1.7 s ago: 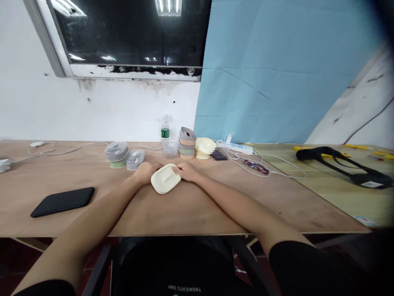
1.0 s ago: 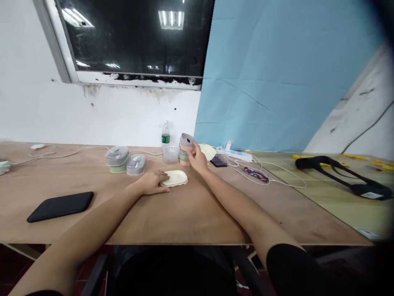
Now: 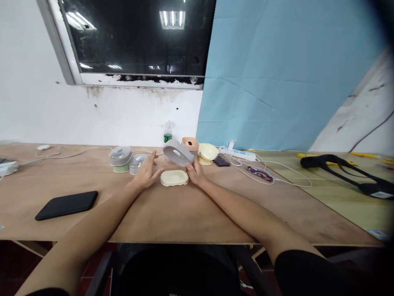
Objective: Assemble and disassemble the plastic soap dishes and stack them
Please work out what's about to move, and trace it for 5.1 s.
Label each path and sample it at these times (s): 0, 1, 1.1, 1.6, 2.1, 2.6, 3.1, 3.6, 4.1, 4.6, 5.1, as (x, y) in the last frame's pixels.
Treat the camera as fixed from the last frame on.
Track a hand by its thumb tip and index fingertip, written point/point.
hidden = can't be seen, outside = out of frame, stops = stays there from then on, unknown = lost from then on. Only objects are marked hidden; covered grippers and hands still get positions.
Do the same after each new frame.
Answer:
cream soap dish base: (174, 178) (174, 178) (174, 186) (174, 184) (174, 185) (174, 185) hidden hidden hidden hidden hidden
gray soap dish tray: (178, 153) (173, 177) (174, 179) (175, 178) (174, 178) (174, 178) (176, 175) (175, 174) (174, 174) (173, 176) (158, 154)
clear soap dish lid: (173, 152) (173, 152) (173, 152) (173, 151) (165, 154) (174, 171) (176, 170) (175, 169) (174, 170) (173, 173) (158, 152)
left hand: (163, 170)/(156, 150) (164, 175)/(163, 173) (164, 177)/(162, 175) (163, 175)/(163, 176) (160, 165)/(151, 149) (165, 168)/(163, 162) (168, 174)/(164, 163) (168, 175)/(166, 164) (167, 174)/(164, 165) (168, 186)/(164, 164) (155, 166)/(148, 146)
right hand: (186, 163)/(185, 162) (182, 171)/(189, 178) (182, 171)/(189, 178) (174, 154)/(174, 147) (176, 161)/(177, 156) (183, 163)/(190, 171) (183, 165)/(188, 172) (183, 163)/(183, 167) (181, 165)/(179, 165) (180, 168)/(177, 165) (182, 164)/(180, 163)

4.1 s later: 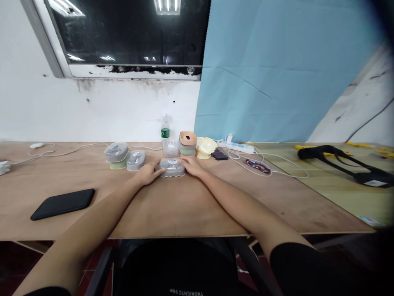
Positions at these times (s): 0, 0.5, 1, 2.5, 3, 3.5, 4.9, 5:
gray soap dish tray: (172, 169) (171, 171) (155, 149) (114, 145) stops
clear soap dish lid: (172, 164) (171, 168) (155, 147) (113, 141) stops
cream soap dish base: (207, 146) (207, 146) (207, 146) (207, 144) (206, 145) (200, 134) (171, 172) (171, 172)
left hand: (165, 169)/(162, 160) (166, 181)/(162, 159) (152, 161)/(145, 141) (160, 167)/(156, 157) (156, 170)/(149, 162) (155, 169)/(149, 156) (163, 173)/(163, 168) (163, 173)/(163, 168)
right hand: (179, 160)/(177, 159) (178, 162)/(175, 160) (180, 158)/(178, 157) (200, 150)/(202, 148) (203, 151)/(204, 151) (194, 148)/(202, 147) (190, 153)/(194, 140) (190, 152)/(195, 140)

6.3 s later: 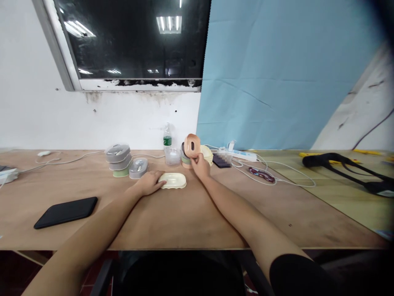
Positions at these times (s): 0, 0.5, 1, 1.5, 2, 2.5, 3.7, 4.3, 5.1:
peach soap dish tray: (192, 146) (178, 157) (172, 175) (173, 178) stops
clear soap dish lid: (173, 154) (173, 154) (173, 154) (173, 154) (173, 154) (172, 155) (174, 175) stops
left hand: (165, 181)/(166, 173) (162, 175)/(156, 156) unknown
right hand: (192, 159)/(195, 158) (187, 164)/(190, 159) (182, 168)/(189, 177) (183, 173)/(188, 179) (182, 171)/(186, 174) (174, 160)/(174, 156) (182, 167)/(185, 174) stops

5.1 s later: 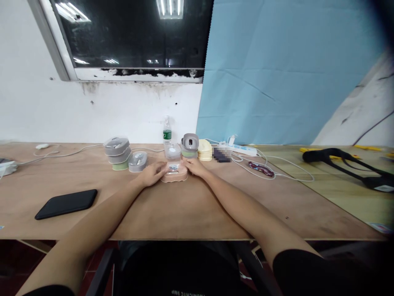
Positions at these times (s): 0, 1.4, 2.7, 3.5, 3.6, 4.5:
peach soap dish tray: (174, 173) (142, 154) (136, 156) stops
clear soap dish lid: (174, 169) (142, 149) (136, 151) stops
cream soap dish base: (205, 146) (206, 147) (212, 133) (171, 174) (170, 175) (176, 176)
left hand: (167, 170)/(167, 164) (148, 161)/(140, 150) (164, 178)/(164, 169) (164, 172)/(154, 178) (165, 174)/(155, 179) (164, 171)/(162, 166)
right hand: (182, 161)/(188, 168) (196, 151)/(196, 159) (206, 148)/(212, 147) (178, 170)/(186, 172) (179, 166)/(184, 167) (186, 157)/(194, 154)

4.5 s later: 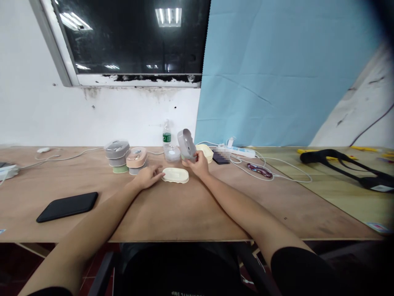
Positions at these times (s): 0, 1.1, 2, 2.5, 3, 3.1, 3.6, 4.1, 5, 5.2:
gray soap dish tray: (187, 145) (173, 167) (174, 174) (169, 175) (165, 178) (165, 178) (173, 176) stops
clear soap dish lid: (172, 153) (172, 153) (172, 153) (172, 153) (172, 157) (172, 156) (175, 158) (174, 170) (172, 172) (171, 172)
left hand: (163, 174)/(162, 168) (163, 166)/(159, 178) (165, 168)/(159, 177) (158, 172)/(162, 168) (154, 173)/(159, 170) (154, 172)/(159, 170) (168, 172)/(167, 166) (169, 178)/(165, 161) (166, 185)/(163, 169) (167, 186)/(163, 167)
right hand: (186, 160)/(193, 156) (182, 164)/(183, 161) (182, 164)/(184, 167) (176, 162)/(175, 153) (176, 163)/(175, 160) (176, 164)/(175, 161) (183, 162)/(184, 158) (182, 164)/(180, 164) (178, 175)/(179, 165) (178, 177)/(179, 166)

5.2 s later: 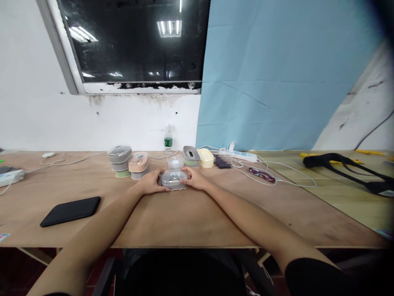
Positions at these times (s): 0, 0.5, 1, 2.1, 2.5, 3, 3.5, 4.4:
gray soap dish tray: (173, 181) (173, 179) (166, 165) (145, 149) (139, 156) stops
clear soap dish lid: (173, 177) (173, 175) (167, 163) (146, 146) (139, 151) stops
left hand: (168, 190)/(165, 171) (167, 190)/(169, 168) (162, 178)/(159, 157) (149, 162)/(140, 146) (143, 161)/(135, 150) (144, 160)/(136, 149) (167, 185)/(168, 181) (165, 184)/(165, 179)
right hand: (180, 182)/(181, 170) (182, 190)/(180, 166) (186, 168)/(183, 163) (192, 160)/(182, 164) (191, 161)/(179, 166) (200, 156)/(194, 162) (204, 164)/(204, 156) (207, 160)/(211, 159)

